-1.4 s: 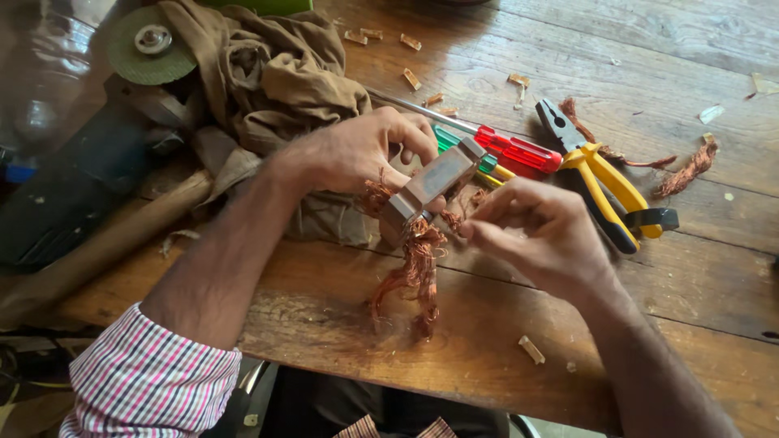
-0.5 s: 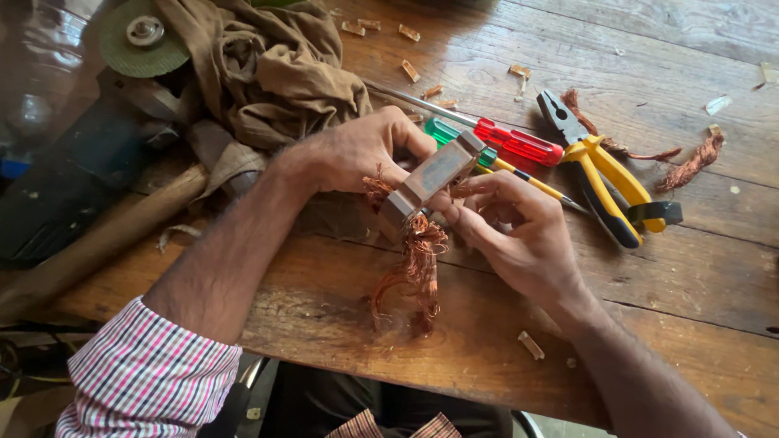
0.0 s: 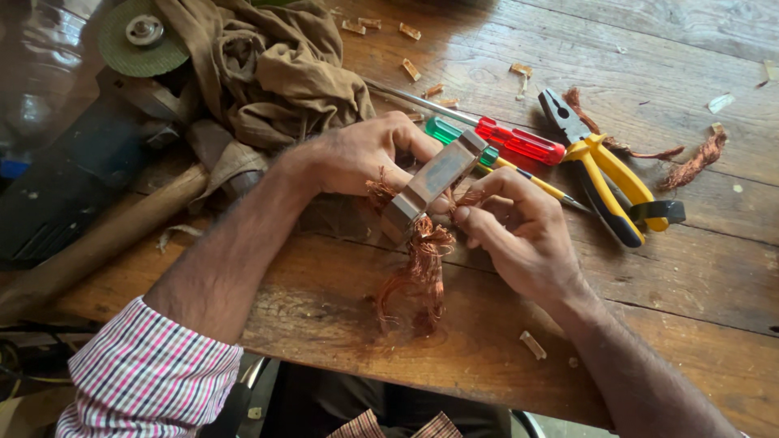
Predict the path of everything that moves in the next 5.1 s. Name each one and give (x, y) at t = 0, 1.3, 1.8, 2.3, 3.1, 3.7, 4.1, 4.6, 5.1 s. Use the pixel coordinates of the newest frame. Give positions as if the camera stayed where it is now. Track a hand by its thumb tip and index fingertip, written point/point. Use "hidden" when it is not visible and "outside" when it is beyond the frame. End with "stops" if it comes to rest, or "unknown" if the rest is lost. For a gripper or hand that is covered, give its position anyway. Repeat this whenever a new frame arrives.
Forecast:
metal motor stator with copper windings: (435, 180) (425, 179) (434, 186) (440, 189) (441, 196) (428, 176) (427, 173) (441, 167) (436, 181)
left hand: (436, 211)/(453, 201) (408, 180)/(400, 178) (407, 188)/(405, 182) (418, 197)/(423, 187) (416, 200)/(426, 194) (406, 182)/(411, 179) (408, 174)/(417, 165) (426, 167)/(441, 148) (421, 182)/(445, 161)
right hand: (468, 212)/(469, 202) (442, 222)/(443, 204) (449, 225)/(443, 208) (451, 224)/(455, 214) (452, 225)/(456, 215) (438, 204)/(437, 193) (435, 202)/(434, 190) (449, 191)/(447, 178) (494, 176)/(488, 164)

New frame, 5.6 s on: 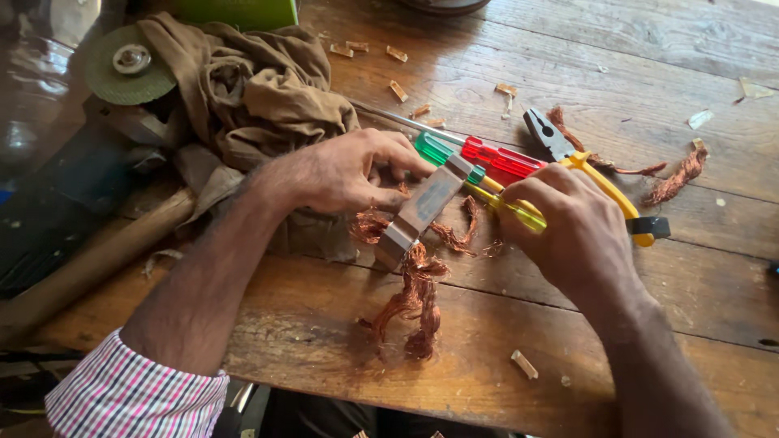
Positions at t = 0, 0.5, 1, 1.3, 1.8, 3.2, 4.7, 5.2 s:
small screwdriver with translucent yellow handle: (519, 212) (529, 246) (495, 243) (478, 247) hidden hidden hidden (447, 253)
left hand: (405, 208)/(439, 175) (415, 215)/(450, 187) (412, 211)/(449, 183) (416, 212)/(452, 178) (415, 212)/(456, 179) (411, 212)/(452, 179) (405, 216)/(448, 182) (403, 215)/(446, 184)
right hand: (502, 216)/(508, 202) (509, 259)/(486, 231) (467, 246)/(450, 210) (454, 252)/(439, 218) (452, 251)/(439, 234) (459, 275)/(447, 231) (447, 286)/(442, 237) (461, 280)/(451, 240)

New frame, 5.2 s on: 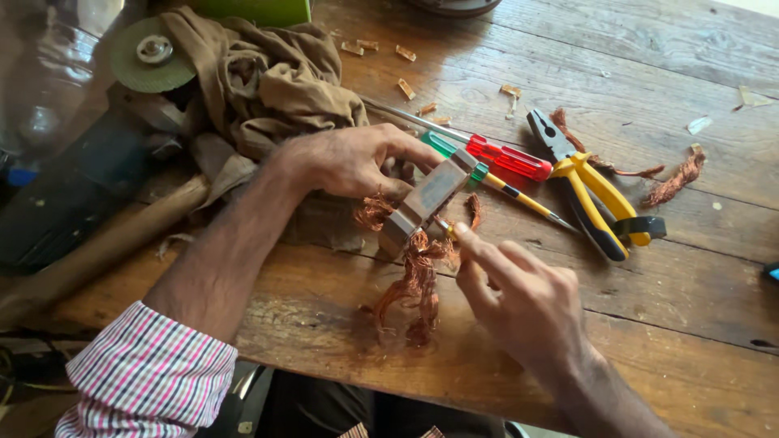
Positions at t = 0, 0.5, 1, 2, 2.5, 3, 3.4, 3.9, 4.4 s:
small screwdriver with translucent yellow handle: (455, 234) hidden hidden (540, 201) (477, 185) stops
left hand: (413, 203)/(453, 176) (418, 197)/(460, 170) (417, 190)/(461, 166) (413, 193)/(450, 164) (406, 195)/(450, 166) (406, 192)/(451, 162) (404, 201)/(440, 171) (404, 199)/(413, 183) (422, 218)/(444, 208)
right hand: (465, 263)/(458, 225) (453, 245)/(440, 209) (453, 253)/(440, 205) (517, 201)/(521, 178) (437, 211)/(451, 152) (438, 207)/(443, 158) (491, 216)/(483, 179) (457, 233)/(460, 222) (436, 230)/(445, 220)

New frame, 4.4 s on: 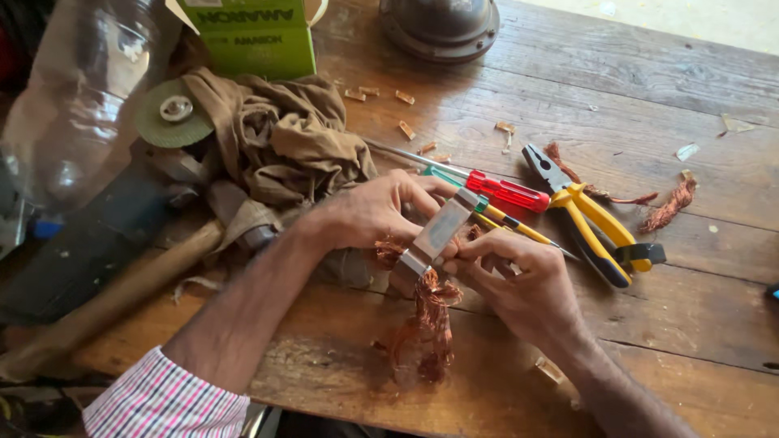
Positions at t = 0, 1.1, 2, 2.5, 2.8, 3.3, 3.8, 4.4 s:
left hand: (439, 258)/(461, 246) (442, 264)/(462, 249) (426, 252)/(419, 250) (418, 238)/(403, 243) (421, 240)/(416, 235) (425, 239)/(411, 237) (420, 235)/(403, 228) (427, 233)/(465, 207)
right hand: (452, 268)/(460, 257) (466, 264)/(465, 253) (480, 249)/(478, 247) (454, 271)/(464, 264) (459, 271)/(462, 253) (452, 265)/(456, 244) (453, 256)/(455, 247) (467, 248)/(474, 199)

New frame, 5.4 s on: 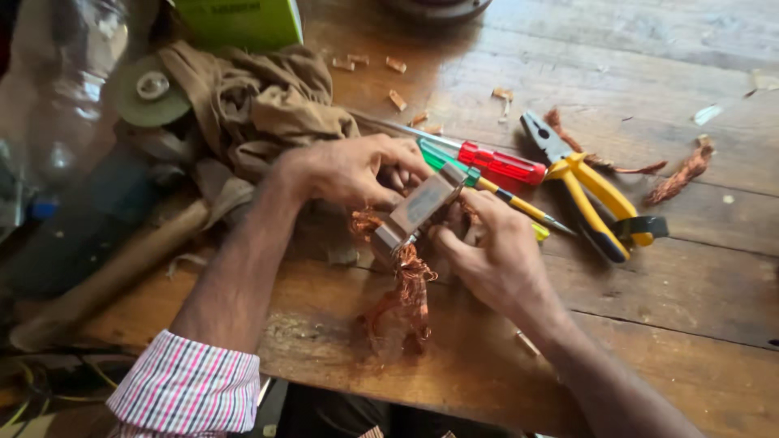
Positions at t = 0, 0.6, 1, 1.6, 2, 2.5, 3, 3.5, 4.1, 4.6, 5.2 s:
metal motor stator with copper windings: (420, 208) (421, 207) (425, 204) (427, 211) (429, 212) stops
small screwdriver with translucent yellow handle: (537, 229) (537, 229) (521, 208) (546, 197) (517, 237) (497, 259) hidden hidden (501, 274) (494, 287) (504, 286)
left hand: (415, 212)/(445, 187) (420, 214)/(454, 190) (427, 215)/(464, 187) (429, 217)/(457, 191) (413, 216)/(452, 199) (414, 218)/(453, 195) (414, 213)/(454, 184) (407, 214)/(448, 187) (411, 224)/(448, 198) stops
right hand: (439, 228)/(446, 201) (497, 194)/(492, 179) (500, 206)/(505, 198) (524, 199)/(536, 179) (483, 249)/(475, 226) (459, 254)/(455, 234) (460, 269)/(439, 237) (471, 282)/(449, 242) (472, 272)/(458, 239) (463, 276)/(449, 244) (476, 291)/(459, 253)

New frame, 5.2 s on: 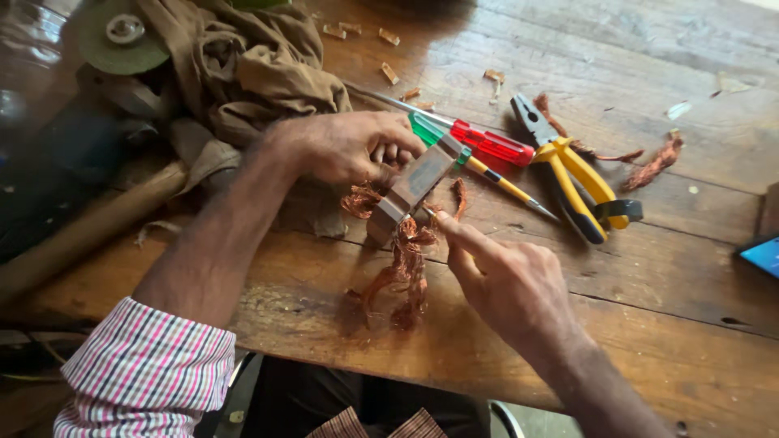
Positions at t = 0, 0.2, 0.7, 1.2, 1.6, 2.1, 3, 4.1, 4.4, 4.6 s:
small screwdriver with translucent yellow handle: (483, 243) (487, 242) (505, 222) (494, 189) (494, 189) (494, 189) (494, 189) (494, 189) (494, 189) (502, 190)
left hand: (400, 187)/(430, 165) (398, 186)/(434, 162) (393, 192)/(401, 181) (416, 205)/(433, 194) (402, 191)/(400, 193) (391, 187)/(391, 185) (385, 183)/(381, 175) (393, 188)/(383, 180) (391, 186)/(390, 176) (391, 187)/(400, 177)
right hand: (453, 253)/(440, 216) (461, 234)/(455, 207) (477, 223)/(476, 195) (426, 214)/(429, 194) (424, 220)/(427, 204) (422, 226)/(424, 214) (422, 221)/(424, 205) (425, 209)/(420, 162) (499, 177)/(499, 159) (483, 203)/(502, 181)

